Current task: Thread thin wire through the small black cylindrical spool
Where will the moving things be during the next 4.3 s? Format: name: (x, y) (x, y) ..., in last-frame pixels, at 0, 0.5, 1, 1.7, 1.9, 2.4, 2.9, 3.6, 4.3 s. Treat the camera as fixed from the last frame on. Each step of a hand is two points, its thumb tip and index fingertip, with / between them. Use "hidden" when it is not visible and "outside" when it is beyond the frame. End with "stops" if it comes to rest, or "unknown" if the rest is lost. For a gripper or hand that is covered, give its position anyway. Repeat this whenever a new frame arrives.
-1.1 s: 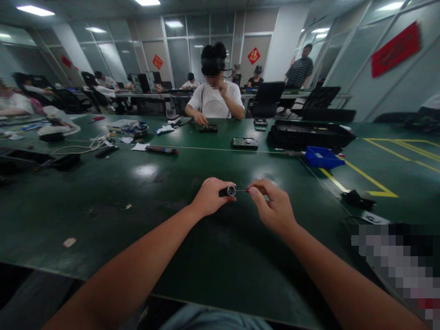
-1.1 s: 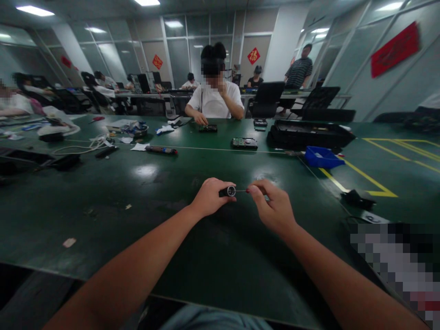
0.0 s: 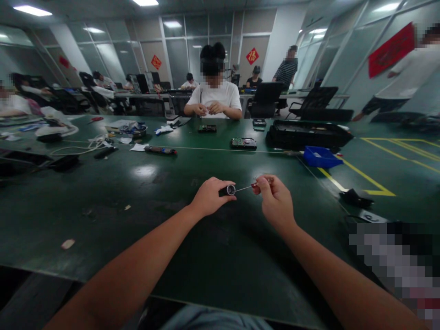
right hand: (261, 177)/(256, 181) (253, 182)/(253, 187) (253, 186)/(248, 186) (266, 174)/(262, 178) (258, 179)/(254, 181) (254, 184)/(251, 184) (257, 179)/(254, 182) (250, 186)/(251, 184) (262, 177)/(256, 180)

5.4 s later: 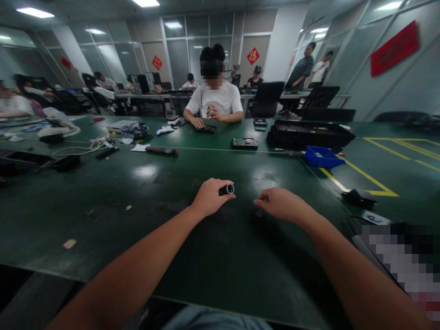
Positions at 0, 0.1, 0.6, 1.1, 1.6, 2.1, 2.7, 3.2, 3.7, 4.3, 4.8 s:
small black cylinder with silver rim: (227, 190) (227, 190) (228, 190) (231, 197) (232, 200) (226, 188) (225, 188) (228, 191) stops
thin screwdriver with red-brown handle: (263, 197) (264, 202) (252, 204) (251, 196) (250, 193) (253, 187) (249, 185) (253, 191) (252, 188) (255, 184) (253, 190)
small round black-and-silver insert: (259, 214) (259, 214) (245, 211) (238, 196) (238, 200) (229, 187) (229, 187) (231, 190) stops
left hand: (234, 196)/(233, 184) (235, 196)/(234, 184) (235, 197)/(235, 185) (241, 204)/(244, 193) (242, 207)/(245, 195) (235, 195)/(235, 183) (234, 194)/(233, 181) (237, 198)/(236, 186) stops
right hand: (255, 201)/(260, 204) (256, 208)/(261, 209) (247, 210)/(241, 209) (242, 197)/(237, 196) (241, 198)/(243, 187) (246, 189)/(243, 188) (254, 183)/(251, 178) (249, 186)/(255, 194) (257, 183)/(252, 179) (265, 176)/(258, 178) (248, 187)/(258, 195)

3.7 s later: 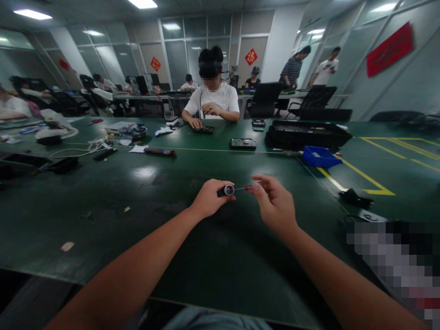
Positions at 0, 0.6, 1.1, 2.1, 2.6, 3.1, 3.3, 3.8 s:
right hand: (254, 183)/(250, 179) (262, 177)/(256, 179) (246, 187)/(256, 195) (255, 182)/(252, 179) (266, 174)/(260, 179) (261, 180)/(255, 181) (255, 180)/(254, 185) (250, 183)/(255, 190)

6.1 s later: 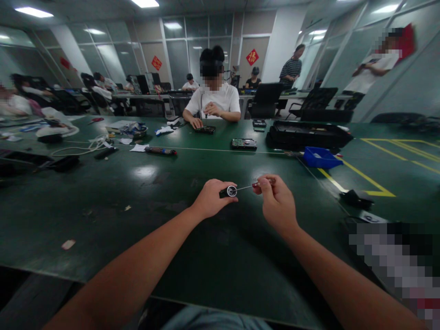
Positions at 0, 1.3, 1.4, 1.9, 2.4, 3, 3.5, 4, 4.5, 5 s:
small round black-and-silver insert: (232, 191) (232, 192) (231, 192) (233, 192) (233, 194) (232, 194) (232, 193) (232, 192) (233, 196) (239, 208)
right hand: (262, 178)/(257, 182) (261, 178)/(257, 176) (261, 177)/(257, 178) (268, 175)/(261, 180) (256, 180)/(257, 188) (257, 185)/(254, 183) (262, 176)/(257, 179) (270, 174)/(263, 180) (253, 185)/(251, 187) (255, 183)/(254, 184)

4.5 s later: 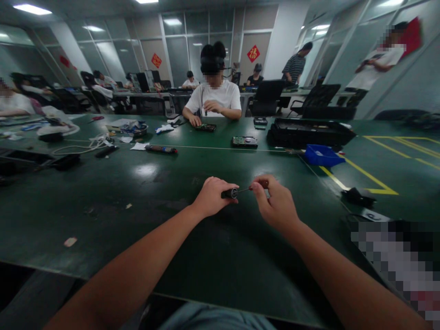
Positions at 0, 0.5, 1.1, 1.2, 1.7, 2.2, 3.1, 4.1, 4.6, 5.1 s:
thin screwdriver with red-brown handle: (254, 187) (257, 186) (250, 197) (249, 205) (250, 201) (252, 194) (250, 193) (253, 183) (254, 181) (250, 185)
small round black-and-silver insert: (234, 193) (240, 206) (240, 206) (240, 205) (240, 200) (239, 194) (237, 197) (235, 193) (229, 186) (230, 187)
left hand: (239, 202)/(239, 188) (236, 200)/(237, 186) (236, 195)/(235, 182) (236, 195)/(235, 182) (237, 197)/(236, 184) (242, 205)/(243, 191) (241, 206)/(243, 192) (239, 201)/(241, 188) (234, 193)/(234, 181) (235, 195)/(235, 181)
right hand: (255, 183)/(253, 185) (256, 180)/(255, 182) (246, 198)/(244, 200) (241, 209)/(243, 207) (244, 204)/(237, 203) (243, 194)/(238, 194) (240, 198)/(241, 186) (252, 186)/(244, 184) (260, 178)/(256, 175) (252, 183)/(251, 182)

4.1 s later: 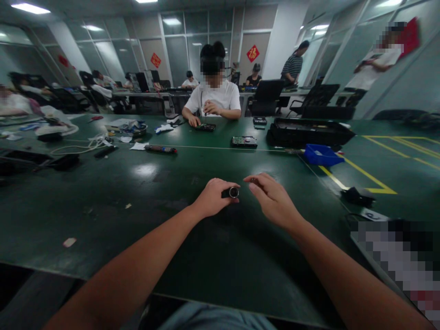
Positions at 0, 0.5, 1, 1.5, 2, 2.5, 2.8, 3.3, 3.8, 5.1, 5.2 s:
small round black-and-silver insert: (234, 192) (228, 186) (230, 187) (232, 190) (231, 188) (232, 189) (232, 189) (232, 188) stops
left hand: (238, 201)/(240, 188) (233, 193)/(233, 180) (235, 195)/(235, 181) (236, 198)/(238, 184) stops
right hand: (251, 185)/(244, 183) (259, 177)/(255, 175) (252, 183)/(251, 182) (249, 189)/(247, 186) (259, 177)/(256, 176) (267, 173)/(261, 175) (264, 176)/(259, 177) (260, 179)/(256, 178) (248, 185)/(261, 194) (270, 171)/(261, 176) (271, 171)/(263, 175)

